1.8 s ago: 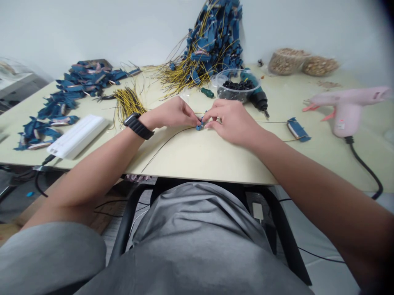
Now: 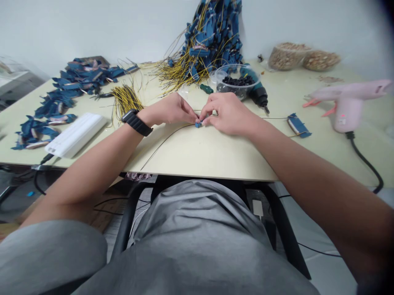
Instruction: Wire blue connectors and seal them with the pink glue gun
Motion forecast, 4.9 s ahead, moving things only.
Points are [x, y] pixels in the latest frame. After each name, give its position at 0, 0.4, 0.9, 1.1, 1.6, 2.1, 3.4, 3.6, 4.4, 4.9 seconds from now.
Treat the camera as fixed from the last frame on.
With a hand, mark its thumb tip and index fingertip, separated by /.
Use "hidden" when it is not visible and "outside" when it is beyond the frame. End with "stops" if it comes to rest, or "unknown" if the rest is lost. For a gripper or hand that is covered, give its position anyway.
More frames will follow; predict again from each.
blue connector with yellow wires: [198, 124] [198, 123] [198, 123] [198, 123] [201, 119] [205, 118] [203, 101] [214, 88] [185, 91] [175, 98]
left hand: [198, 122]/[195, 121] [199, 122]/[196, 122] [198, 123]/[196, 122] [197, 124]/[196, 123] [199, 120]/[198, 114] [208, 136]/[207, 108] [175, 93]/[175, 96] [167, 82]/[166, 87] [199, 113]/[185, 94] [189, 116]/[175, 92]
right hand: [204, 121]/[199, 123] [205, 121]/[200, 124] [203, 122]/[199, 123] [202, 122]/[198, 123] [200, 118]/[198, 118] [210, 104]/[208, 107] [213, 102]/[213, 105] [224, 91]/[224, 95] [199, 96]/[192, 99] [194, 70]/[194, 82]

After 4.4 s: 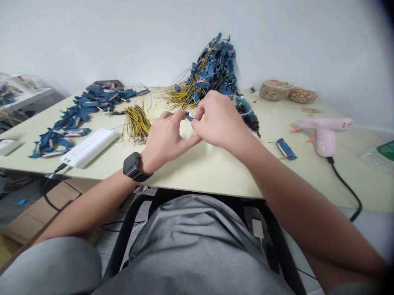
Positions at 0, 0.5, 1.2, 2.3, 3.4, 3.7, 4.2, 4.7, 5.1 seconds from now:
blue connector with yellow wires: [190, 117] [181, 122] [149, 59] [175, 112] [186, 133] [186, 136] [188, 136] [191, 130] [190, 126]
left hand: [201, 135]/[189, 119] [192, 138]/[181, 117] [160, 74]/[159, 58] [170, 122]/[184, 109] [179, 154]/[196, 133] [177, 153]/[196, 135] [181, 154]/[197, 136] [186, 145]/[199, 121] [186, 141]/[193, 119]
right hand: [201, 122]/[195, 124] [198, 103]/[198, 113] [226, 103]/[225, 108] [219, 107]/[219, 112] [193, 131]/[200, 135] [193, 131]/[199, 135] [200, 130]/[198, 133] [202, 124]/[202, 127] [194, 123]/[201, 129]

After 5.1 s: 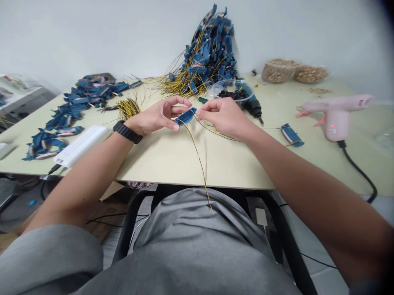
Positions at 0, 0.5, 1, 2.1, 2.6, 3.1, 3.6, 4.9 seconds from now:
blue connector with yellow wires: [185, 116] [187, 117] [187, 119] [187, 114] [182, 112] [186, 117] [190, 124] [191, 128]
pink glue gun: [336, 111] [336, 111] [336, 111] [336, 111] [335, 106] [292, 75] hidden [240, 111]
left hand: [181, 133]/[189, 108] [182, 135]/[189, 110] [182, 136]/[187, 112] [179, 125]/[191, 109] [170, 116]/[189, 107] [173, 120]/[191, 113] [178, 125]/[197, 121] [180, 127]/[196, 126]
right hand: [189, 113]/[198, 119] [189, 119]/[197, 121] [194, 123]/[199, 123] [336, 147]/[361, 143] [317, 123]/[325, 126] [264, 102]/[260, 106] unknown

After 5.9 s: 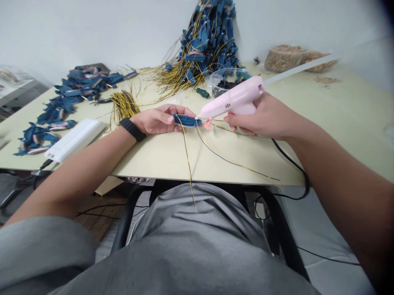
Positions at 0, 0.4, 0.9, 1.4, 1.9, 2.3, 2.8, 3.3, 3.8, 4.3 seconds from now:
left hand: [174, 118]/[193, 119] [175, 120]/[193, 119] [174, 120]/[194, 120] [176, 123]/[193, 120] [174, 127]/[194, 120] [172, 130]/[194, 120] [172, 129]/[194, 120] [173, 129]/[193, 120] stops
right hand: [223, 123]/[234, 120] [225, 123]/[233, 118] [227, 122]/[234, 122] [229, 122]/[240, 123] [230, 124]/[241, 123] [226, 125]/[242, 123] [231, 124]/[243, 124] [229, 124]/[242, 123] [229, 122]/[238, 123] [227, 123]/[233, 125]

